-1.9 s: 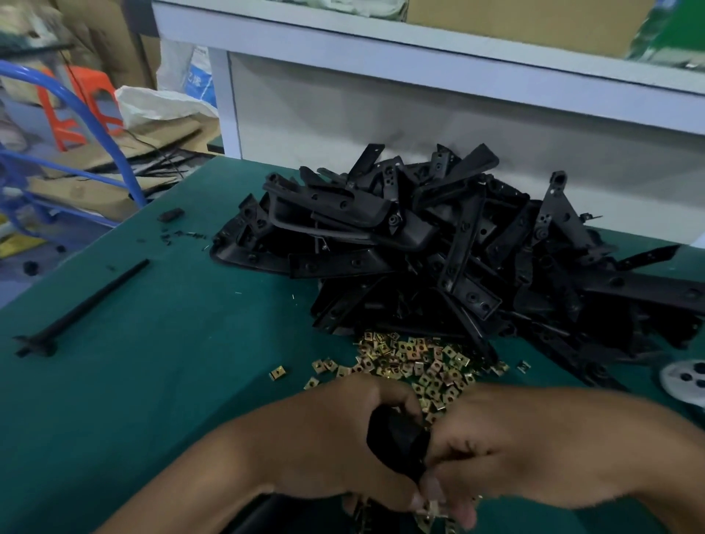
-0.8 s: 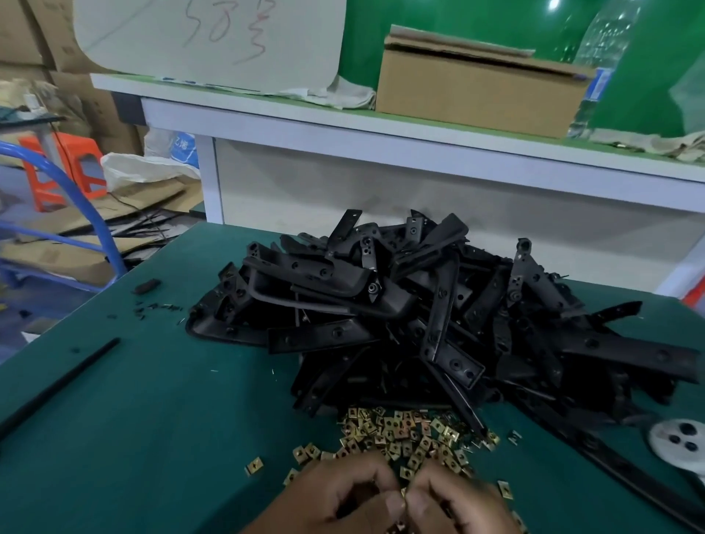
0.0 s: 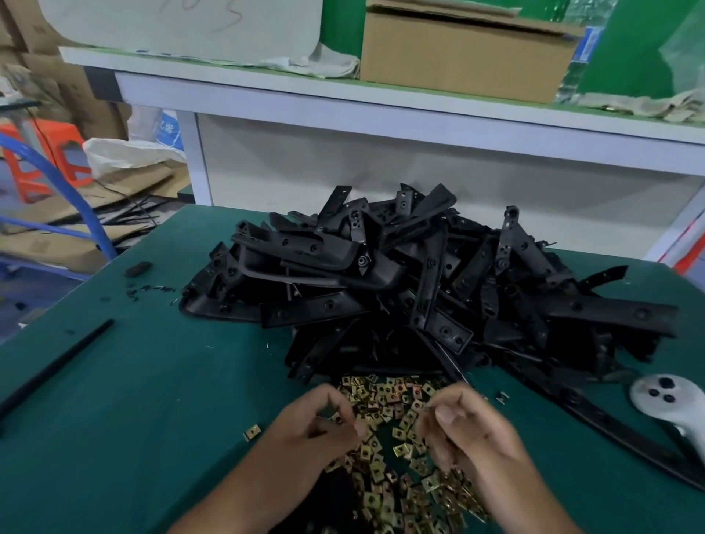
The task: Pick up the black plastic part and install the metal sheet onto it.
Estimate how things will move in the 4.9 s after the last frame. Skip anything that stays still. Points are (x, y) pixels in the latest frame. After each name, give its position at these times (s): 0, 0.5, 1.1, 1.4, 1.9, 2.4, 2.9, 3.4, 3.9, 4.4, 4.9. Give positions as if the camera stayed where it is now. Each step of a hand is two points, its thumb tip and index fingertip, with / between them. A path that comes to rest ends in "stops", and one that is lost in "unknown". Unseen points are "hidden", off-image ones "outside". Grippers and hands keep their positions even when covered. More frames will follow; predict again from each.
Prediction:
black plastic bracket: (328, 490) (343, 489) (355, 491) (354, 495) (353, 489) (354, 492) (357, 500) (382, 515) (414, 523) outside hidden
brass metal clip: hidden hidden (353, 435) (354, 437) (354, 438) (353, 438) (339, 420) (348, 427) (373, 418) outside hidden
brass metal clip: hidden (407, 427) (405, 443) (403, 446) (404, 449) (404, 455) (386, 427) (394, 434) (421, 424) outside hidden
left hand: (374, 414)/(356, 428) (382, 454)/(370, 429) (393, 495)/(375, 442) (390, 494)/(376, 446) (391, 492)/(373, 445) (400, 495)/(372, 447) (388, 457)/(358, 421) (387, 448)/(365, 419) (381, 438)/(370, 405) outside unknown
right hand: (437, 416)/(421, 425) (413, 432)/(397, 418) (414, 431)/(391, 416) (411, 434)/(388, 421) (408, 444)/(391, 440) (407, 443)/(392, 432) (392, 474)/(377, 410) (394, 455)/(390, 406) (416, 437)/(422, 405) outside unknown

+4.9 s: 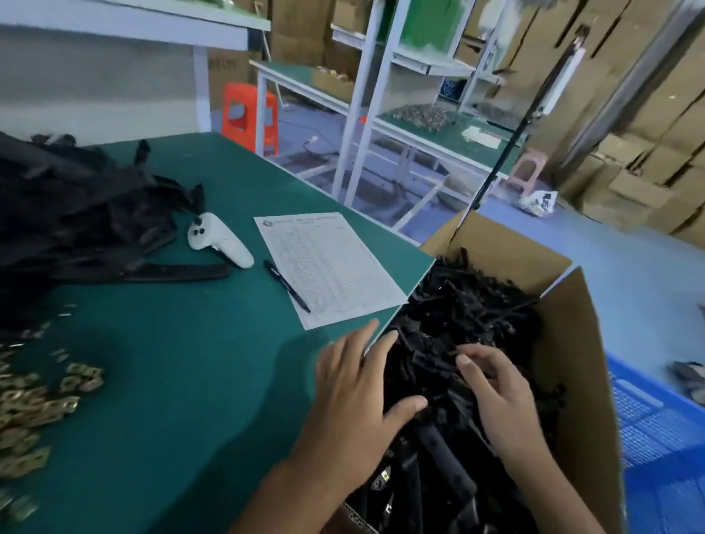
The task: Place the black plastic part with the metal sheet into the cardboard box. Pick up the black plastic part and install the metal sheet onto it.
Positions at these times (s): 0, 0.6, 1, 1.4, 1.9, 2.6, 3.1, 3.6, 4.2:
left hand: (424, 392)/(397, 331) outside outside outside outside outside outside outside outside
right hand: (460, 354)/(454, 352) outside outside (16, 260)/outside outside outside outside outside outside

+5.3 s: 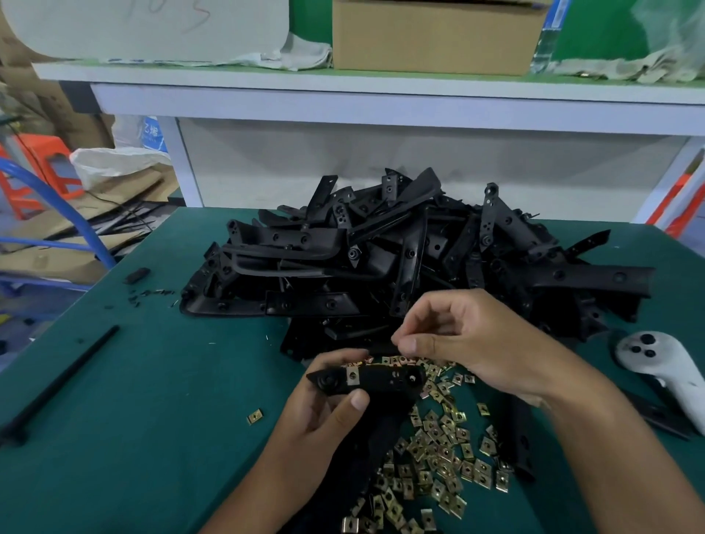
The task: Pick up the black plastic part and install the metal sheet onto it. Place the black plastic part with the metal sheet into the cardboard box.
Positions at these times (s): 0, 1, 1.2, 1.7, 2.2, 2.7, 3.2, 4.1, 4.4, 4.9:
black plastic bracket: (363, 440) (358, 464) (359, 467) (356, 468) (356, 462) (349, 461) (479, 401) hidden hidden hidden
black plastic bracket: (520, 435) (520, 435) (520, 435) (520, 435) (520, 435) (520, 435) (520, 435) (520, 435) (531, 387) (391, 403)
brass metal clip: (352, 377) (337, 393) (340, 395) (340, 394) (338, 390) (334, 388) (505, 325) hidden hidden hidden
brass metal clip: hidden hidden (385, 362) (382, 367) (379, 375) (374, 388) (563, 354) hidden hidden hidden
left hand: (370, 390)/(369, 357) (386, 405)/(387, 403) (389, 412)/(387, 411) (388, 408)/(386, 401) (385, 402)/(383, 396) (380, 399)/(375, 399) (409, 430)/(402, 393) outside/(619, 526) (333, 389)/(338, 379) (384, 427)/(374, 367)
right hand: (396, 345)/(396, 339) (386, 348)/(392, 358) (385, 347)/(379, 356) (384, 361)/(375, 360) (380, 366)/(371, 370) (375, 392)/(363, 382) (565, 377)/(559, 338) outside (492, 396)/(529, 380) (377, 441)/(384, 409)

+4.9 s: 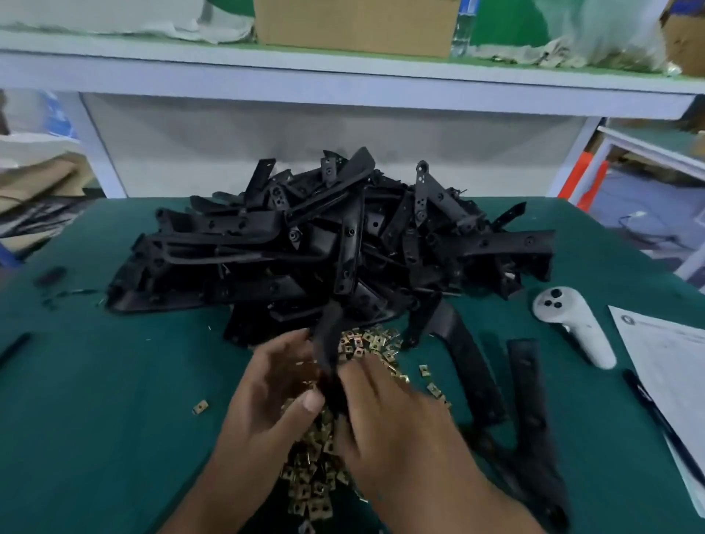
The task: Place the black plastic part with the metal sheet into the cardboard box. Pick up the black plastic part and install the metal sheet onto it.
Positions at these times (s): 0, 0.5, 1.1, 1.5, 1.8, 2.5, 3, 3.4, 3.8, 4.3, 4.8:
black plastic bracket: (331, 369) (270, 427) (307, 435) (315, 443) (313, 445) (309, 443) (282, 422) (283, 423) (290, 430) (296, 446) (302, 457)
brass metal clip: hidden (378, 402) (352, 353) (347, 364) (347, 367) (329, 377) (295, 350) (297, 354) (311, 363) (321, 381) (333, 393)
brass metal clip: hidden hidden hidden hidden hidden hidden hidden (364, 371) (378, 350) (351, 367) (363, 357)
left hand: (324, 391)/(314, 339) (262, 346)/(255, 335) (326, 379)/(325, 365) (336, 387)/(340, 365) (334, 389)/(335, 370) (328, 387)/(322, 385) (293, 364)/(311, 361) (303, 362)/(309, 362) (312, 378)/(316, 374) (341, 411)/(340, 382) (357, 425)/(356, 363)
right hand: (321, 407)/(326, 377) (364, 414)/(358, 398) (352, 351)/(351, 337) (355, 357)/(344, 347) (355, 360)/(345, 349) (354, 363)/(327, 358) (360, 409)/(355, 383) (368, 374)/(364, 370) (379, 348)/(375, 350) (358, 368)/(351, 372) (366, 354)/(365, 361)

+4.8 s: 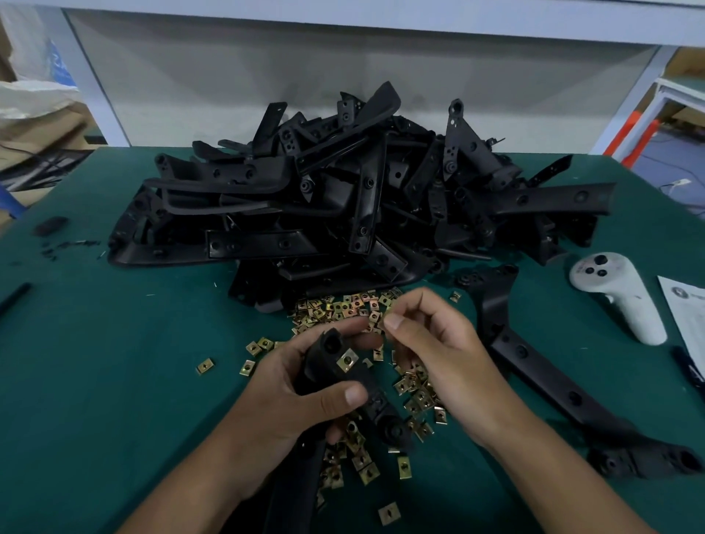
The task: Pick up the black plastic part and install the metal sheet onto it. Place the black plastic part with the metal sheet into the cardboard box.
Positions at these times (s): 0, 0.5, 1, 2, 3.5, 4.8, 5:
black plastic bracket: (311, 429) (308, 416) (304, 410) (306, 412) (420, 494) hidden hidden
black plastic bracket: (571, 396) (571, 396) (571, 396) (571, 396) (571, 396) (571, 396) (632, 355)
brass metal clip: (347, 360) (332, 341) (316, 330) (316, 330) (386, 383) hidden hidden
brass metal clip: (382, 322) (371, 333) (364, 343) (365, 343) (455, 402) hidden hidden
left hand: (375, 398)/(373, 328) (360, 384)/(344, 354) (347, 380)/(337, 343) (354, 373)/(342, 340) (408, 421)/(386, 362) (412, 381)/(419, 389) (332, 356)/(347, 357)
right hand: (386, 319)/(384, 326) (375, 336)/(370, 321) (374, 343)/(365, 334) (376, 340)/(368, 337) (457, 419)/(449, 385) (611, 503)/(617, 430) (614, 389)/(631, 389)

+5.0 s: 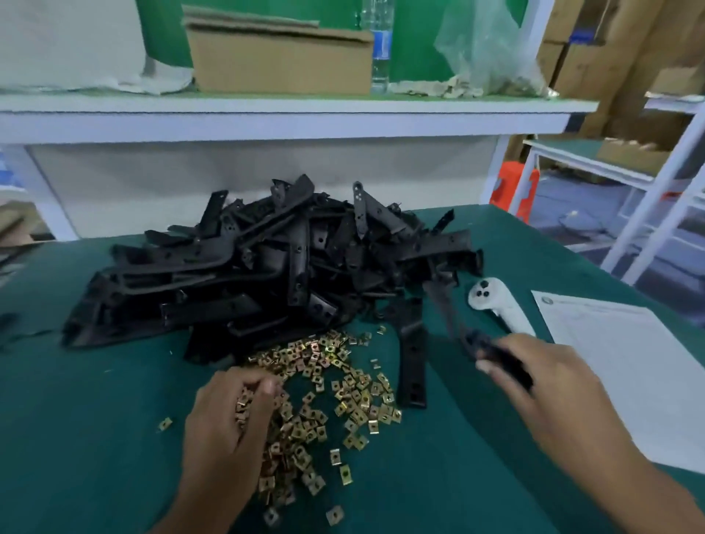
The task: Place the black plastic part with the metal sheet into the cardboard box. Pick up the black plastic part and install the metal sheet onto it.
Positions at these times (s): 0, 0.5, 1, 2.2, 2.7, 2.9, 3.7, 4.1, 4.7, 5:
black plastic bracket: (479, 344) (219, 369) (220, 410) (239, 403) (255, 408) (260, 418) (268, 431) (269, 429) (266, 432) (267, 435)
brass metal clip: hidden hidden hidden (345, 332) (333, 337) (320, 349) (306, 365) (304, 369) (302, 374) (298, 382)
left hand: (269, 381)/(283, 382) (186, 364)/(199, 342) (207, 357)/(214, 347) (244, 373)/(240, 366) (267, 377)/(263, 377) (280, 382)/(271, 381) (295, 396)/(279, 391) (297, 396)/(280, 392) (301, 398)/(283, 399) (300, 399)/(280, 400)
right hand: (476, 370)/(483, 367) (301, 364)/(296, 345) (289, 421)/(286, 408) (341, 330)/(337, 337) (333, 338)/(322, 332) (322, 350)/(310, 346) (305, 365)/(313, 369) (302, 366)/(310, 373) (307, 369)/(313, 378) (306, 366)/(309, 386)

